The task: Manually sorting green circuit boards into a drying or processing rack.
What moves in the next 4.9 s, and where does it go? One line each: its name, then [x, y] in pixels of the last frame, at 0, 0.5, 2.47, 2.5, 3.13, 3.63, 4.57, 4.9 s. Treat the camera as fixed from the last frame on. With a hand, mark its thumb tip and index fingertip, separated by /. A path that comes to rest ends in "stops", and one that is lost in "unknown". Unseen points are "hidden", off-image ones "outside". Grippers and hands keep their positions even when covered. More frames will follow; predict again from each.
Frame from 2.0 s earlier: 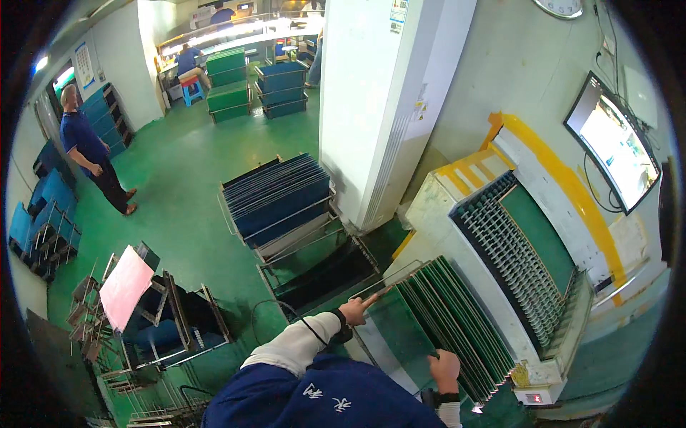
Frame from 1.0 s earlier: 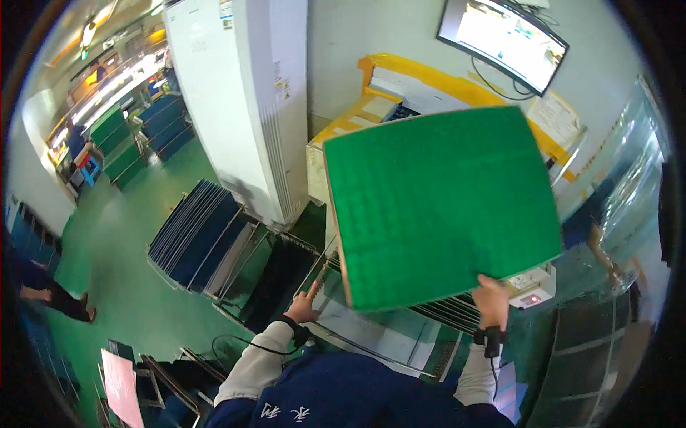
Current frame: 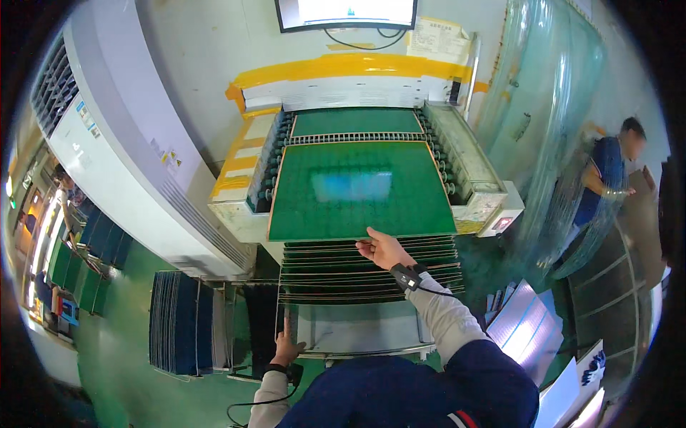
green circuit board: [359, 189] [356, 181] [283, 203] stops
green circuit board: hidden hidden [353, 310] [352, 309] [338, 308] stops
right hand: [370, 229]/[365, 235] [368, 220]/[366, 223] [369, 313]/[370, 303] [370, 313]/[371, 302] [377, 307]/[379, 297] stops

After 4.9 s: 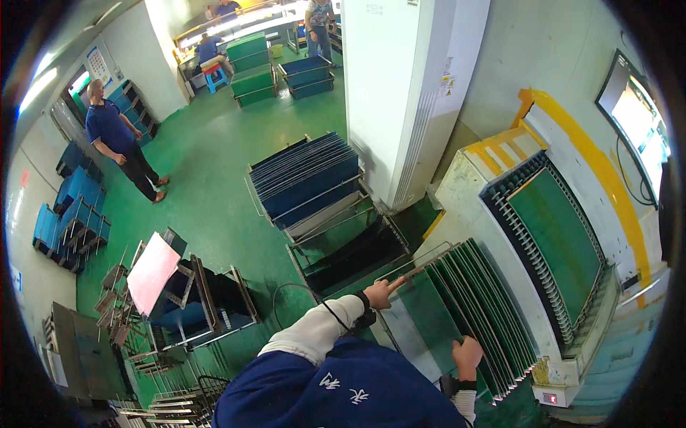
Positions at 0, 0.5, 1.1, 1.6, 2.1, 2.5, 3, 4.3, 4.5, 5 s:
green circuit board: [433, 318] [433, 317] [435, 317] [441, 317] [524, 313] [539, 277] [519, 281] [526, 273] [529, 272] [536, 270]
right hand: [455, 344]/[462, 341] [456, 343]/[463, 341] [457, 341]/[465, 340] [469, 346]/[478, 346] [551, 367]/[557, 361] [532, 362]/[531, 354] [504, 343]/[507, 338] [510, 317]/[504, 316] [510, 318]/[506, 315] [509, 312]/[505, 309]

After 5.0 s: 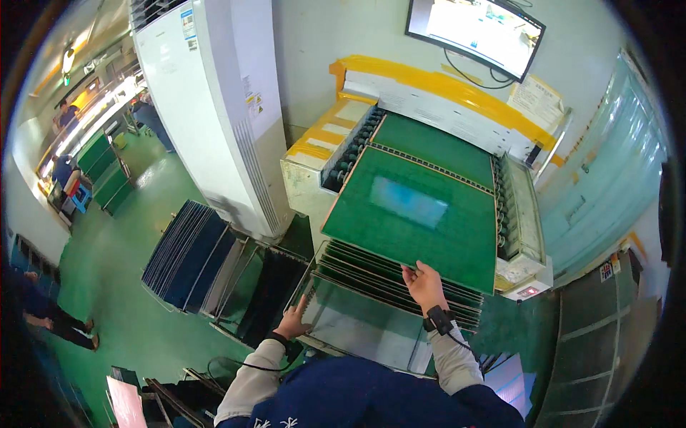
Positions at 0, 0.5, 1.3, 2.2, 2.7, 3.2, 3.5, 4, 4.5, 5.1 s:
green circuit board: [418, 214] [425, 211] [426, 205] [423, 198] [440, 192] stops
right hand: [419, 263]/[414, 262] [418, 257]/[416, 260] [420, 248]/[416, 250] [421, 239]/[417, 243] [397, 289]/[395, 286] [390, 315]/[392, 308] [385, 315]/[387, 311] [386, 326]/[389, 308] [390, 329]/[391, 312] [382, 324]/[384, 318]

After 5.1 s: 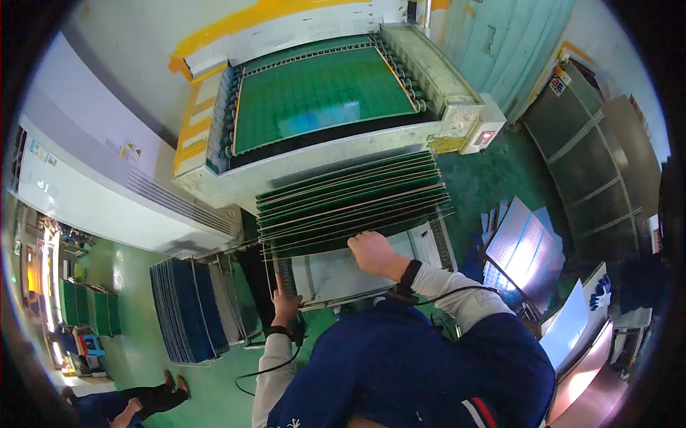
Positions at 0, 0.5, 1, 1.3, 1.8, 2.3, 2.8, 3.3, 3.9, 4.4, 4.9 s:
green circuit board: [356, 241] [353, 236] [355, 235] [346, 237] [344, 239] [341, 241] [340, 241] [340, 240] [339, 242] [335, 243] [335, 246]
right hand: [357, 253]/[354, 247] [355, 246]/[359, 243] [357, 244]/[361, 239] [361, 241]/[364, 236] [360, 238]/[365, 231] [360, 238]/[364, 231] [359, 238]/[365, 231] [359, 238]/[365, 231] [360, 237]/[363, 229] stops

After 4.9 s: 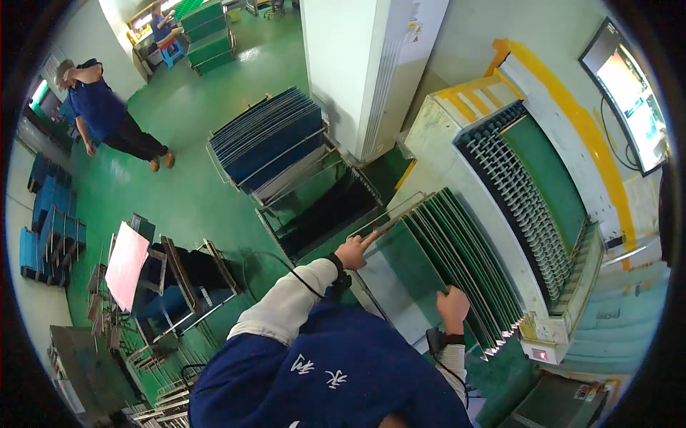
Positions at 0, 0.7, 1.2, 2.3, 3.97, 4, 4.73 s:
green circuit board: [420, 274] [410, 271] [409, 281] [540, 236] [540, 212] stops
right hand: [439, 295]/[448, 290] [443, 292]/[452, 287] [458, 298]/[467, 293] [541, 326]/[537, 318] [510, 246]/[504, 248] [510, 246]/[504, 247] [510, 245]/[502, 242]

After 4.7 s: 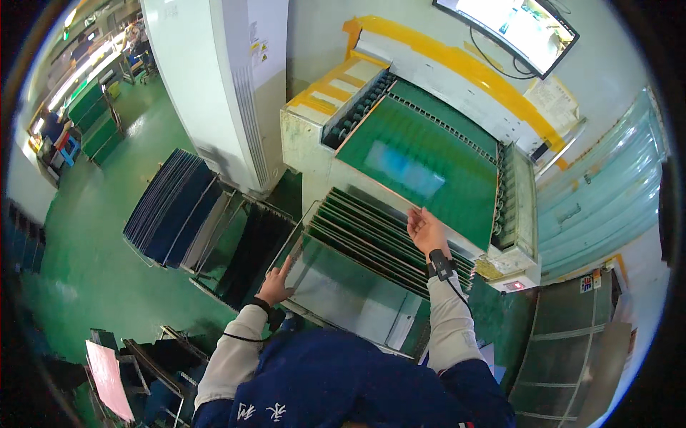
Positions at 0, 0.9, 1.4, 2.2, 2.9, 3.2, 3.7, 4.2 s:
green circuit board: [426, 166] [416, 154] stops
green circuit board: hidden [363, 275] [362, 275] [355, 271] stops
right hand: [424, 209]/[415, 210] [388, 284]/[389, 278] [380, 289]/[384, 282] [380, 286]/[387, 279] [382, 283]/[388, 275] stops

